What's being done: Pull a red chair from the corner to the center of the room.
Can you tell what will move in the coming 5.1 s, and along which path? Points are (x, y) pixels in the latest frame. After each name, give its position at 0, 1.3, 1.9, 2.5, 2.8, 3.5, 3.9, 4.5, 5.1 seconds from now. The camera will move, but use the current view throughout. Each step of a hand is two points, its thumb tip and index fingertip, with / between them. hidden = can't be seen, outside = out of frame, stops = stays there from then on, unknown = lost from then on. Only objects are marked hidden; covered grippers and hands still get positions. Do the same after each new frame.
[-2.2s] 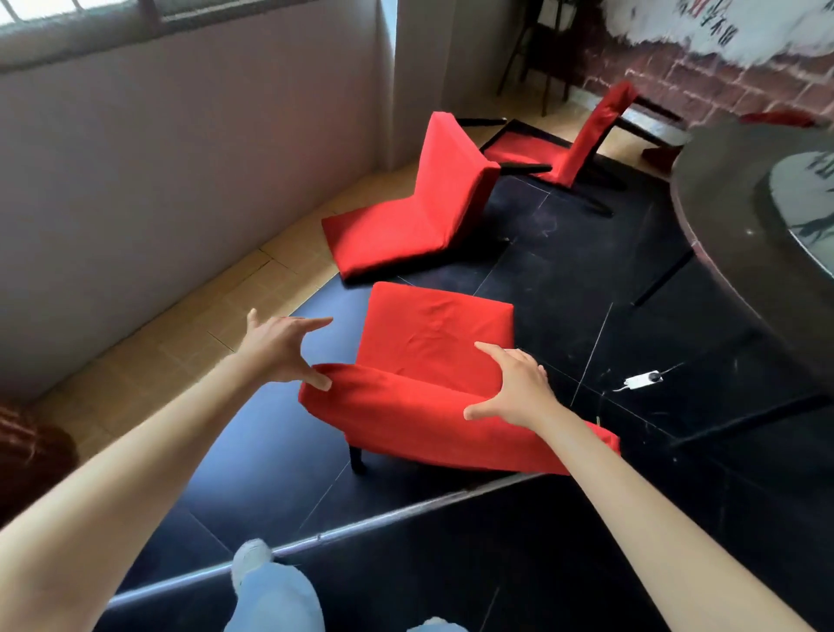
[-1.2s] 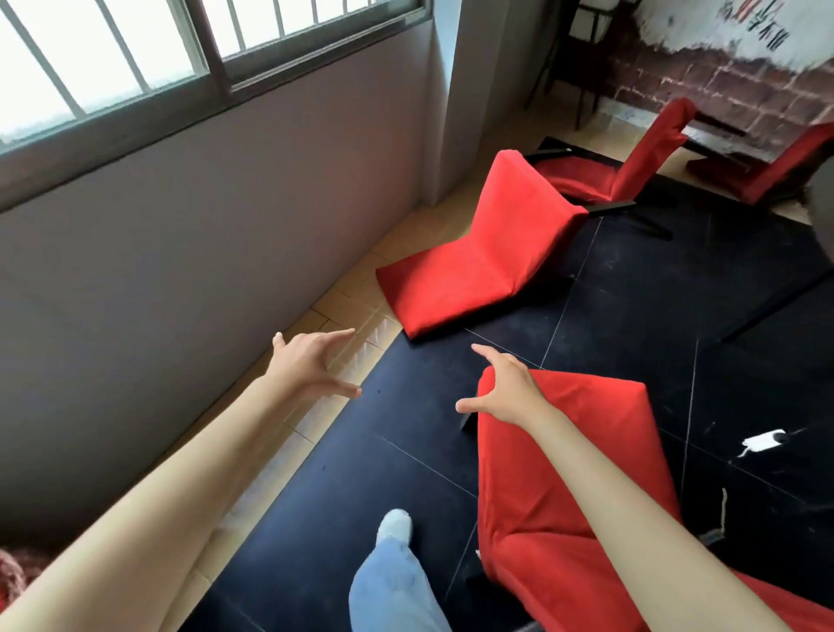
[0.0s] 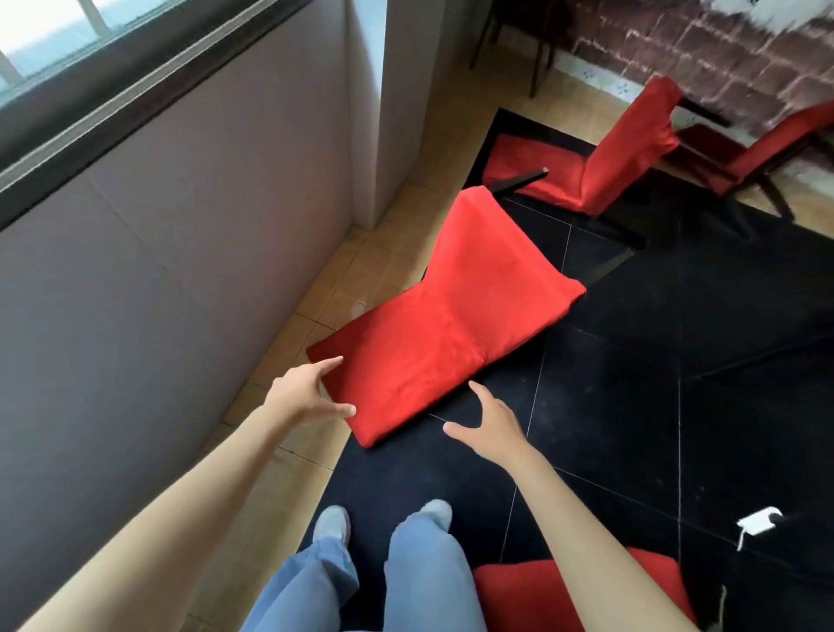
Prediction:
red covered chair with black legs: (450, 319) (450, 319) (450, 319) (445, 327) (443, 327) (444, 327) (445, 322) (439, 300) (439, 305)
left hand: (357, 407)/(341, 351) (422, 391)/(393, 395) (422, 396)/(392, 409) (416, 392)/(386, 410) (416, 392)/(385, 410) (417, 393)/(386, 409) (412, 378)/(381, 399) (400, 349)/(372, 373) (394, 351)/(366, 371)
right hand: (444, 424)/(471, 379) (443, 382)/(452, 367) (438, 374)/(455, 359) (435, 377)/(458, 356) (435, 377)/(459, 357) (438, 378)/(460, 360) (437, 362)/(461, 347) (431, 333)/(456, 318) (426, 333)/(454, 318)

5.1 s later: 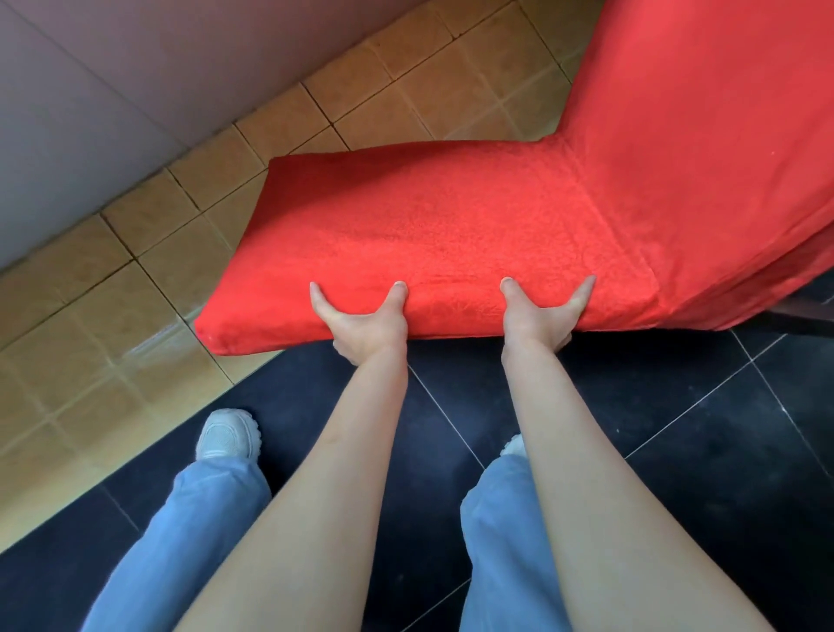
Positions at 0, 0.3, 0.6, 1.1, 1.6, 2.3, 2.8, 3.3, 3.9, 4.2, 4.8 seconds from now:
red covered chair with black legs: (580, 228) (560, 273) (542, 320) (558, 293) (602, 216) (606, 189) (603, 179) (557, 200) (552, 208) (567, 201) (626, 166)
left hand: (400, 276)/(316, 284) (361, 318)/(275, 320) (317, 349)/(228, 345) (307, 284)/(199, 277) (322, 166)/(223, 159) (326, 139)/(221, 147) (240, 153)/(182, 161) (153, 268)/(145, 155) (154, 272)/(149, 153) (156, 250)/(147, 142) (109, 209)/(105, 63)
right hand: (501, 277)/(589, 277) (467, 322)/(559, 327) (439, 365)/(530, 372) (445, 307)/(544, 325) (474, 198)/(563, 211) (471, 167)/(564, 182) (442, 150)/(501, 116) (263, 259)/(283, 149) (291, 258)/(298, 147) (299, 230)/(317, 134) (319, 197)/(338, 116)

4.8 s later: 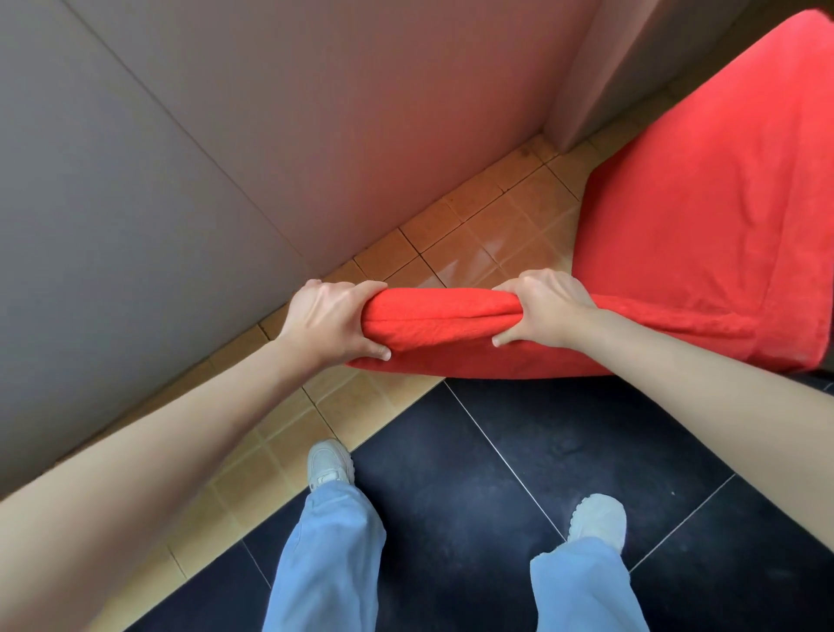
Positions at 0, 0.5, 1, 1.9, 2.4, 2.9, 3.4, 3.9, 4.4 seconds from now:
red covered chair with black legs: (645, 313) (795, 254) outside outside hidden hidden hidden hidden hidden
left hand: (392, 353)/(385, 284) (497, 298)/(489, 198) (781, 363)/(743, 197) unknown
right hand: (483, 340)/(484, 295) (610, 293)/(617, 249) outside outside outside outside outside outside unknown

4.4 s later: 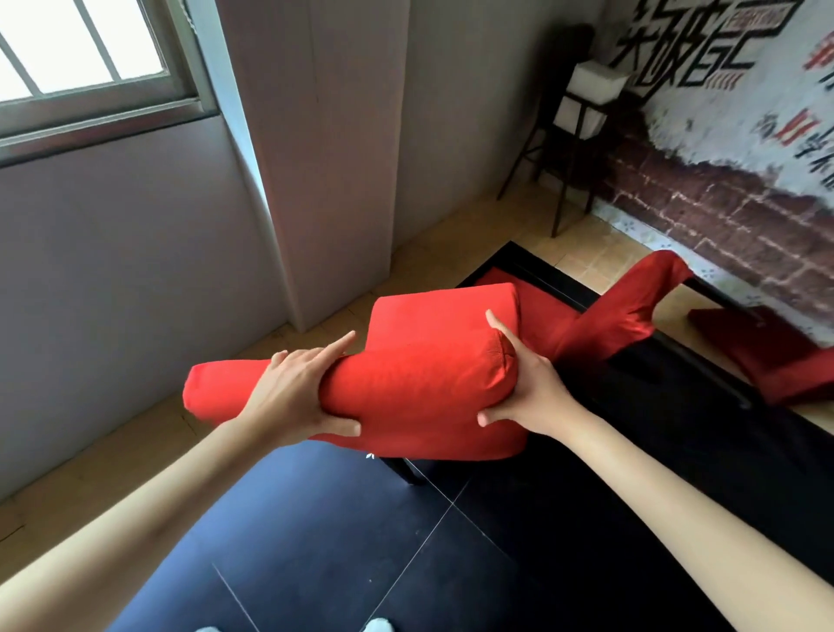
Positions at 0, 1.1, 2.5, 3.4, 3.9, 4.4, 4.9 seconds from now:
red covered chair with black legs: (417, 371) (481, 390) (433, 401) (299, 555) outside outside (406, 553)
left hand: (362, 432)/(353, 330) (462, 419)/(465, 338) (381, 413)/(414, 356) (226, 564)/(291, 475) outside/(160, 581) outside/(154, 608) (66, 467)/(144, 371)
right hand: (464, 427)/(487, 308) (554, 453)/(591, 376) (467, 479)/(512, 415) outside/(393, 603) outside outside (150, 605)/(253, 500)

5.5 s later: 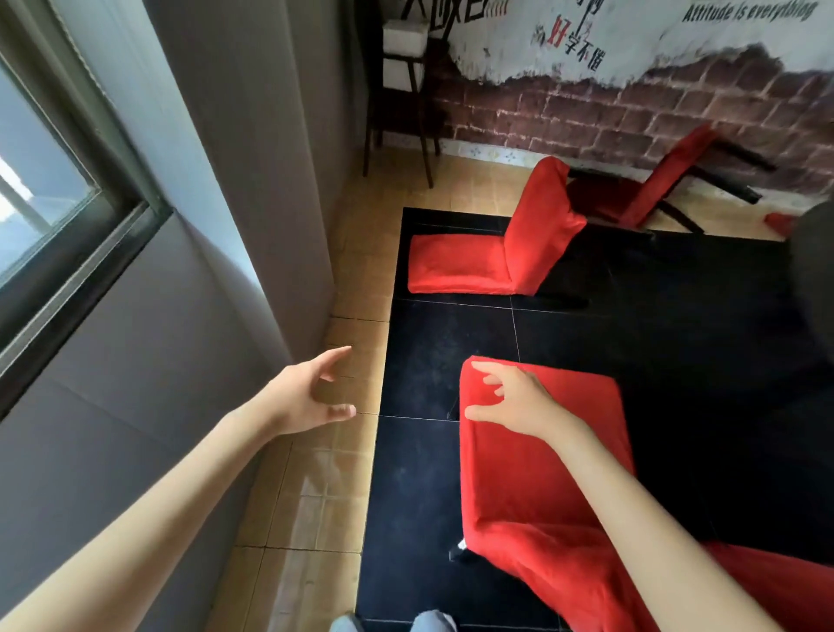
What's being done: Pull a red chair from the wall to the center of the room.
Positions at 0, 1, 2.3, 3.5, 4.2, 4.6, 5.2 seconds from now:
left hand: (355, 407)/(350, 341) (426, 196)/(422, 171) (469, 194)/(462, 181) (446, 278)/(426, 280) stops
right hand: (465, 413)/(472, 359) (488, 207)/(500, 191) (495, 200)/(504, 199) (475, 277)/(495, 282) stops

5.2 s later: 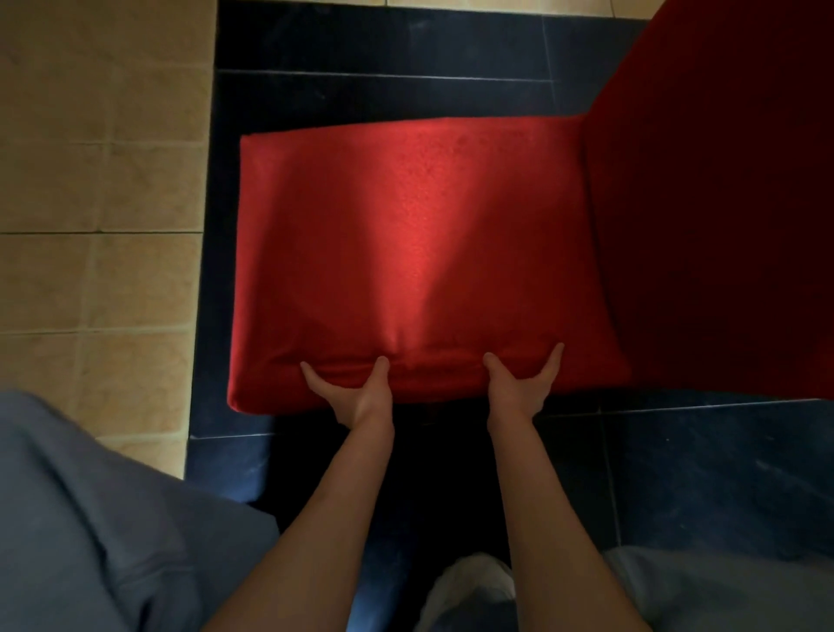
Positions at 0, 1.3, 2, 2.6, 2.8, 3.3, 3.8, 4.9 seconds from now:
red covered chair with black legs: (586, 254) (581, 323) (599, 256) (588, 190) (597, 142) (585, 125) (582, 108) (533, 100)
left hand: (384, 356)/(304, 361) (180, 436)/(39, 457) (186, 268)/(19, 304) (181, 107)/(10, 149) (180, 25)/(5, 66) (176, 14)/outside outside/(15, 64) outside
right hand: (487, 351)/(562, 343) (409, 419)/(555, 425) (407, 273)/(566, 275) (410, 96)/(548, 123) (404, 4)/(524, 51) (403, 18)/(524, 52) outside/(533, 12) (88, 164)/(162, 104)

